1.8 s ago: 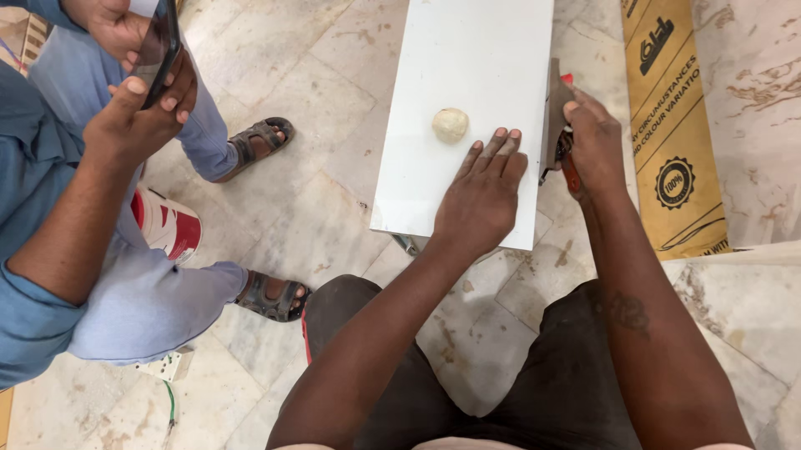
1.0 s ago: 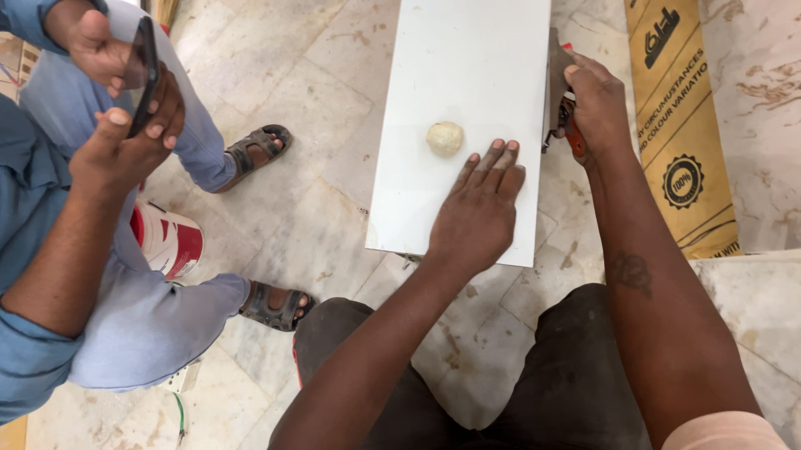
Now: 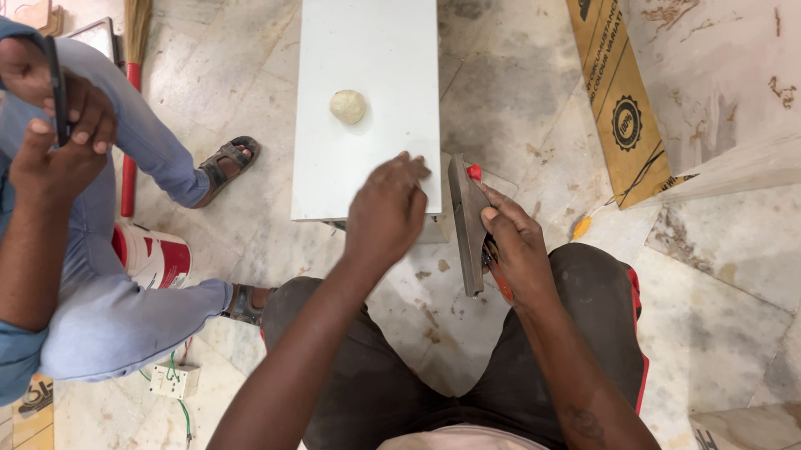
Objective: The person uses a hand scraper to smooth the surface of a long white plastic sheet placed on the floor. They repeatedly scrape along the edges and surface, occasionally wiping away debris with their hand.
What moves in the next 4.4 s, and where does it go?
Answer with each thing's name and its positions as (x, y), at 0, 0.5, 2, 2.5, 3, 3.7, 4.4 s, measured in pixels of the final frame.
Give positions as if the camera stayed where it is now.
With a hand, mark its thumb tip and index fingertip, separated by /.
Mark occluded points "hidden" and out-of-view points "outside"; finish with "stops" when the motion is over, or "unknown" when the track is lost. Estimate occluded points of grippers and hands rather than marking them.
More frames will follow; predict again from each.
metal hand plane with red knob and handle: (471, 226) (465, 241) (470, 226) (466, 225) (464, 199) (471, 220) (468, 220)
left hand: (416, 189)/(425, 175) (422, 149)/(422, 122) (411, 148)/(419, 118) stops
right hand: (487, 213)/(475, 189) (477, 231)/(468, 204) (478, 205)/(477, 185) (472, 203)/(474, 183) (471, 183)/(470, 166) (478, 194)/(483, 175) (474, 191)/(471, 169)

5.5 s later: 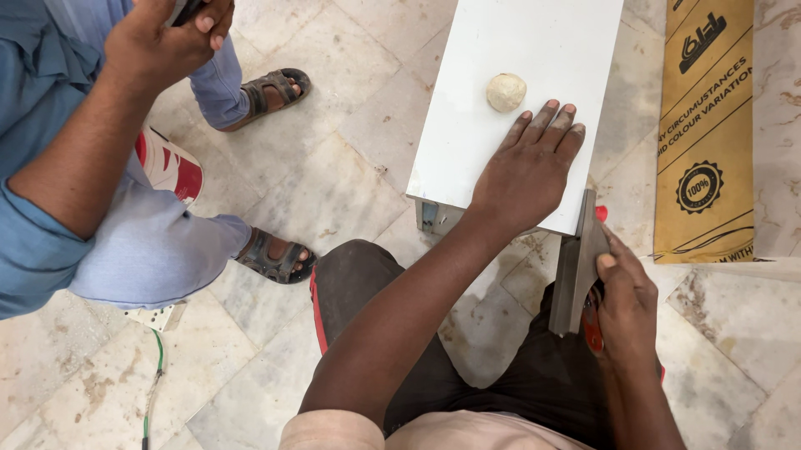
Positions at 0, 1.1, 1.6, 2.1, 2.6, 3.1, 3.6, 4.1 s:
metal hand plane with red knob and handle: (578, 264) (588, 243) (634, 137) (636, 115) (605, 194) (611, 122) (606, 160) (637, 29)
long white plastic sheet: (517, 108) (517, 108) (517, 108) (517, 108) (596, 4) (593, 11) stops
left hand: (560, 155)/(575, 124) (563, 177)/(595, 122) (569, 177)/(594, 127) (569, 190)/(594, 140) (601, 105)/(616, 71) (562, 135)/(611, 37) (565, 138)/(608, 26) (559, 141)/(605, 31)
right hand: (608, 249)/(597, 219) (618, 234)/(609, 212) (664, 121)/(656, 109) (664, 101)/(654, 85) (625, 182)/(623, 161) (630, 112)/(630, 97) (622, 156)/(619, 138) (666, 9)/(659, 3)

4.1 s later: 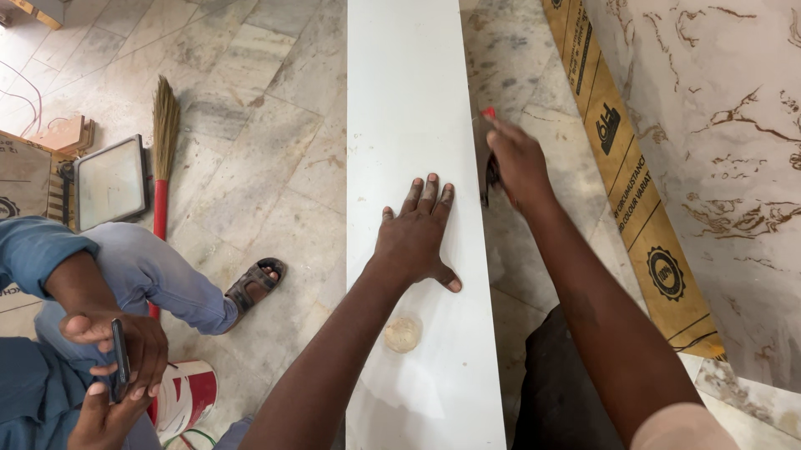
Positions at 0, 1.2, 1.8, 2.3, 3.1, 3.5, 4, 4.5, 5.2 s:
metal hand plane with red knob and handle: (486, 156) (505, 315) (493, 196) (488, 183) (489, 169) (520, 210) (515, 219) (516, 224) (519, 228)
left hand: (451, 300)/(446, 187) (458, 300)/(450, 185) (459, 306)/(451, 190) (457, 306)/(449, 193) (456, 313)/(451, 197) (471, 277)/(441, 180) (475, 235)/(433, 165) (465, 334)/(439, 259) outside/(440, 380)
right hand: (495, 139)/(494, 127) (516, 309)/(511, 281) (498, 188)/(499, 175) (495, 172)/(496, 155) (494, 156)/(495, 135) (541, 188)/(516, 176) (531, 199)/(519, 189) (531, 206)/(520, 193) (536, 215)/(525, 199)

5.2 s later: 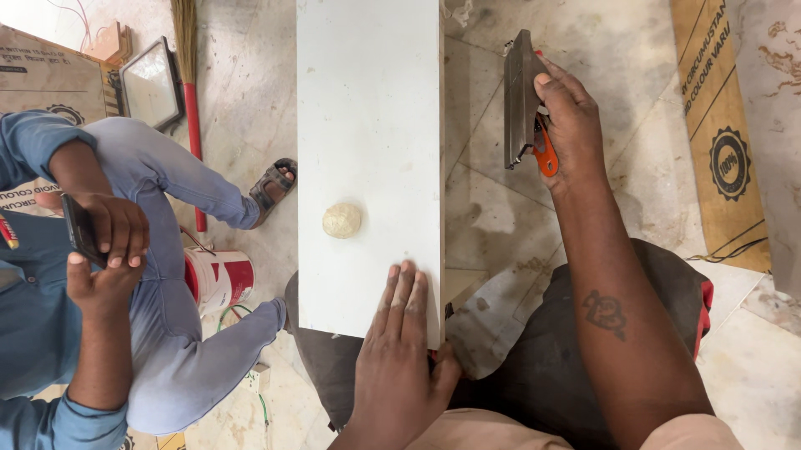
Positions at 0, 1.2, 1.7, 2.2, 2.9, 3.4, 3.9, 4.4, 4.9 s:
metal hand plane with red knob and handle: (524, 103) (521, 105) (521, 110) (514, 25) (508, 71) outside (508, 69) outside (497, 14)
left hand: (443, 348)/(412, 276) (461, 106)/(422, 52) (469, 226)/(431, 96) (463, 41)/outside outside outside (454, 2)/outside stops
right hand: (543, 81)/(535, 64) (534, 81)/(526, 63) (534, 84)/(526, 69) outside (508, 40)/(511, 21) outside (514, 53)/(517, 37) outside outside

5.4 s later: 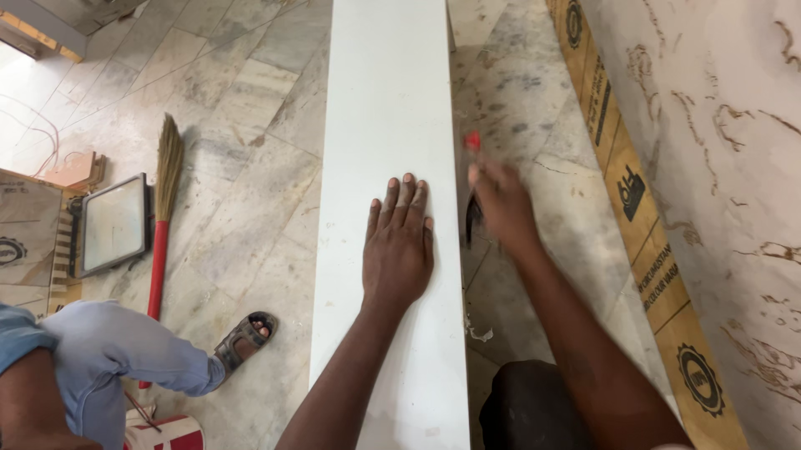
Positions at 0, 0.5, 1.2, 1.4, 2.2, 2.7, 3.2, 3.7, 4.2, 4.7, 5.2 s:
metal hand plane with red knob and handle: (469, 188) (466, 199) (468, 244) (465, 144) (464, 135) (507, 232) (519, 229) (521, 232) (518, 232) (515, 233) (512, 241)
cream-colored putty ball: outside outside outside outside outside outside outside outside (351, 405) (356, 362) (360, 322)
left hand: (426, 219)/(419, 183) (427, 220)/(420, 184) (427, 220)/(419, 184) (428, 222)/(423, 187) (428, 220)/(422, 183) (465, 204)/(418, 155) (456, 235)/(426, 182) (456, 358)/(431, 294) (453, 313)/(426, 255) (402, 416)/(374, 345) (380, 332)/(347, 282)
right hand: (473, 168)/(479, 156) (470, 184)/(473, 160) (476, 238)/(477, 213) (470, 132)/(471, 110) (467, 114)/(467, 93) (523, 211)/(514, 202) (536, 209)/(527, 195) (538, 213)/(528, 197) (536, 216)/(526, 201) stops

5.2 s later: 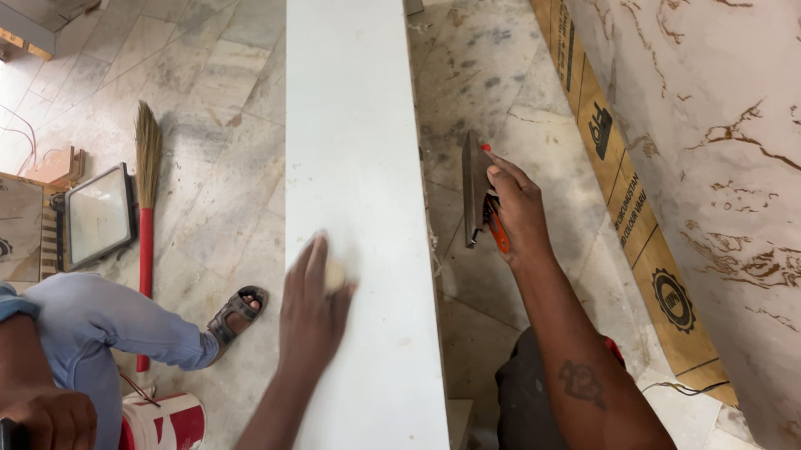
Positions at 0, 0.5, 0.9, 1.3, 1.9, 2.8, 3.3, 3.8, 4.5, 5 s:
metal hand plane with red knob and handle: (477, 190) (506, 234) (564, 278) (544, 209) (493, 113) (456, 22) (448, 52) (447, 63) outside outside
cream-colored putty ball: (332, 275) (358, 93) (340, 30) (351, 40) (369, 57) (322, 63) hidden hidden hidden hidden
left hand: (356, 286)/(318, 241) (394, 102)/(343, 61) (376, 55)/(363, 20) (382, 64)/(372, 42) (400, 84)/(397, 55) (394, 71)/(394, 17) (408, 71)/outside (414, 29)/outside outside outside
right hand: (494, 167)/(486, 157) (508, 218)/(512, 201) (571, 268)/(573, 250) (556, 194)/(555, 187) (492, 101)/(506, 107) (454, 9)/(459, 7) (448, 44)/(450, 30) (448, 53)/(452, 43) outside outside

